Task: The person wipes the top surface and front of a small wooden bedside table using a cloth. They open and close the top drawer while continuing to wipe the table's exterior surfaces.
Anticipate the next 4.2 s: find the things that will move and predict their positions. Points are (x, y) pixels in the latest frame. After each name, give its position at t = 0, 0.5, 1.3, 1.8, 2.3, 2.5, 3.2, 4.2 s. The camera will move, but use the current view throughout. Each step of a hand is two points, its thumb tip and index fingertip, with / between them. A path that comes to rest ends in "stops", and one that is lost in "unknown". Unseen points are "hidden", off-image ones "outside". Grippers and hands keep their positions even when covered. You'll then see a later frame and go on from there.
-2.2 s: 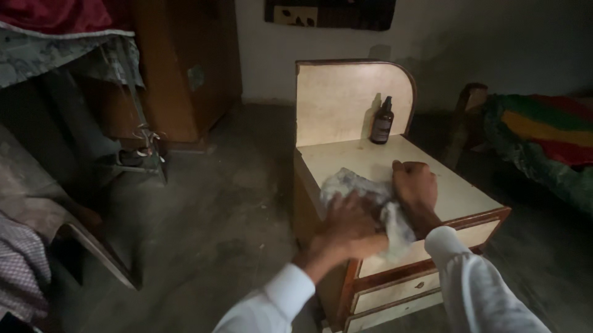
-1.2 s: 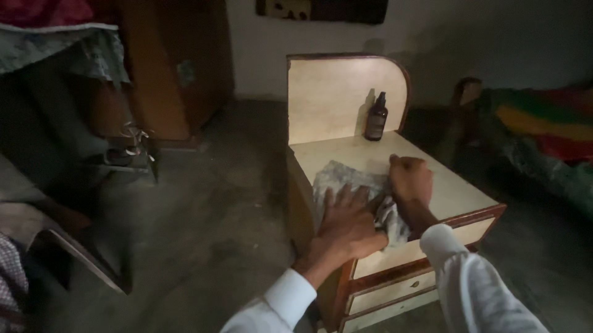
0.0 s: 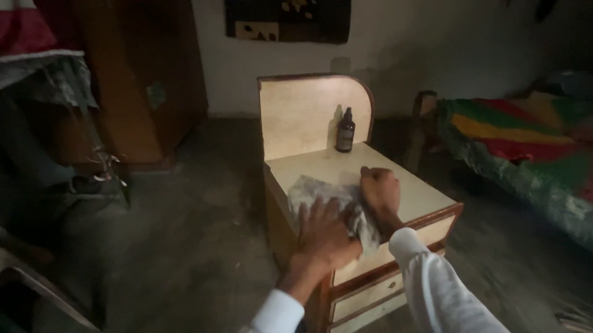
pale grey patterned cloth: (332, 208) (307, 171) (341, 221) (297, 166) (332, 210) (340, 224) (301, 167) (301, 168)
left hand: (358, 244)/(347, 207) (334, 188)/(325, 161) (368, 258)/(359, 214) (317, 179)/(311, 158) (347, 253)/(339, 226) (363, 261)/(361, 219) (326, 181)/(315, 160) (326, 180)/(316, 158)

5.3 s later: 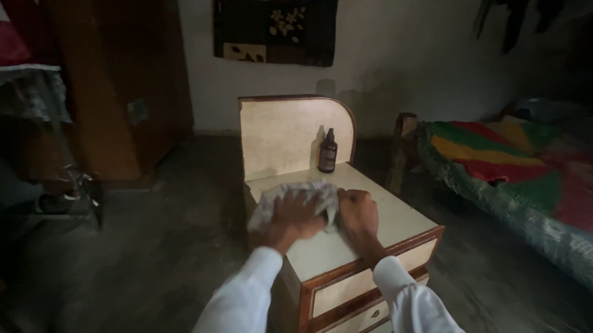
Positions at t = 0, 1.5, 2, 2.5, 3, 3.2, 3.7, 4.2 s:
pale grey patterned cloth: (294, 203) (286, 190) (310, 234) (283, 188) (307, 232) (305, 229) (282, 186) (302, 229)
left hand: (327, 215)/(318, 190) (313, 202)/(302, 179) (332, 268)/(328, 229) (311, 197)/(301, 178) (327, 270)/(325, 226) (328, 255)/(326, 220) (307, 198)/(294, 179) (326, 259)/(317, 221)

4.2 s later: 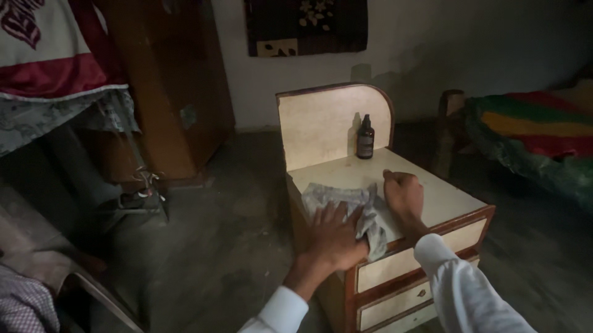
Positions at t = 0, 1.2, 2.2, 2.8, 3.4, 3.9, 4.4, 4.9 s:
pale grey patterned cloth: (345, 211) (366, 236) (345, 193) (343, 191) (345, 192) (355, 207) (343, 178) (351, 216)
left hand: (369, 238)/(358, 204) (387, 271)/(381, 227) (379, 213)/(368, 184) (379, 206)/(368, 179) (383, 210)/(371, 184) (395, 226)/(377, 199) (371, 189)/(361, 168) (382, 242)/(364, 210)

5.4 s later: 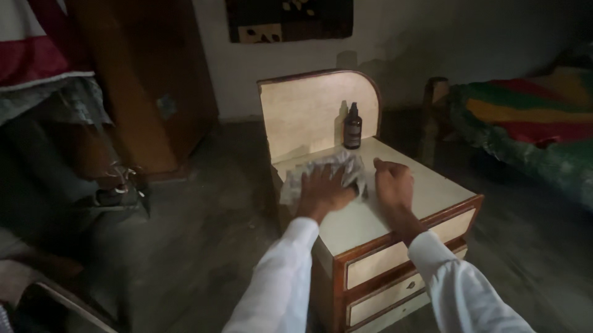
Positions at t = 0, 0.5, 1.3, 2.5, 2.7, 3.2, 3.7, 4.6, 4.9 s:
pale grey patterned cloth: (323, 178) (326, 181) (327, 187) (382, 195) (390, 213) (386, 185) (403, 212) (405, 214) (424, 210)
left hand: (356, 188)/(342, 162) (358, 199)/(349, 169) (357, 202)/(348, 181) (336, 169)/(327, 168) (341, 172)/(334, 180) (347, 178)/(329, 166) (348, 180)/(334, 180) (347, 182)/(334, 186) (350, 190)/(335, 181)
right hand: (377, 160)/(378, 175) (372, 162)/(373, 168) (379, 160)/(382, 171) (348, 199)/(355, 182) (368, 222)/(369, 200) (376, 199)/(359, 186) (394, 229)/(377, 193) (407, 225)/(400, 197) (419, 221)/(408, 195)

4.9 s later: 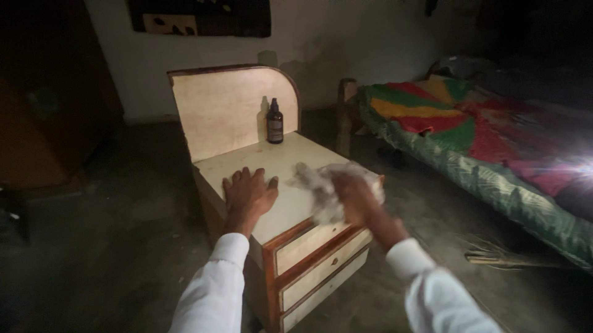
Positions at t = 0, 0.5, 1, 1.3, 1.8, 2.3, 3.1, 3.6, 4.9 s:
pale grey patterned cloth: (341, 191) (318, 207) (313, 210) (293, 222) (325, 193) (317, 195) (330, 197) (339, 192) (308, 296)
left hand: (275, 180)/(261, 173) (277, 181)/(262, 174) (270, 173)/(261, 177) (273, 174)/(261, 177) (278, 175)/(264, 178) (287, 170)/(271, 138) (301, 174)/(318, 144) (336, 190)/(323, 172) (289, 305)/(306, 283)
right hand: (338, 201)/(328, 179) (311, 208)/(306, 197) (304, 217)/(300, 204) (294, 221)/(291, 206) (321, 195)/(320, 187) (311, 185)/(317, 169) (325, 189)/(325, 169) (332, 190)/(329, 170) (314, 325)/(319, 289)

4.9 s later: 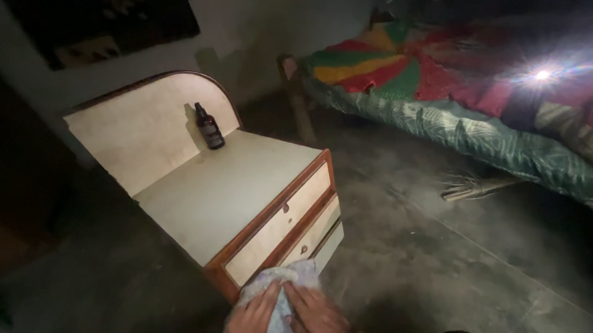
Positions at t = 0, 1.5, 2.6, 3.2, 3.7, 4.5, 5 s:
pale grey patterned cloth: (281, 291) (307, 284) (317, 272) (303, 304) (309, 309) (302, 311) (319, 288)
left hand: (267, 304)/(276, 278) (301, 263)/(317, 238) (314, 239)/(324, 213) (282, 314)/(298, 294) (295, 306)/(306, 286) (281, 326)/(284, 307) (320, 277)/(320, 255)
right hand: (290, 319)/(289, 282) (327, 314)/(335, 277) (348, 278)/(340, 231) (344, 277)/(344, 239) (335, 276)/(336, 239) (330, 280)/(332, 243) (334, 275)/(335, 239)

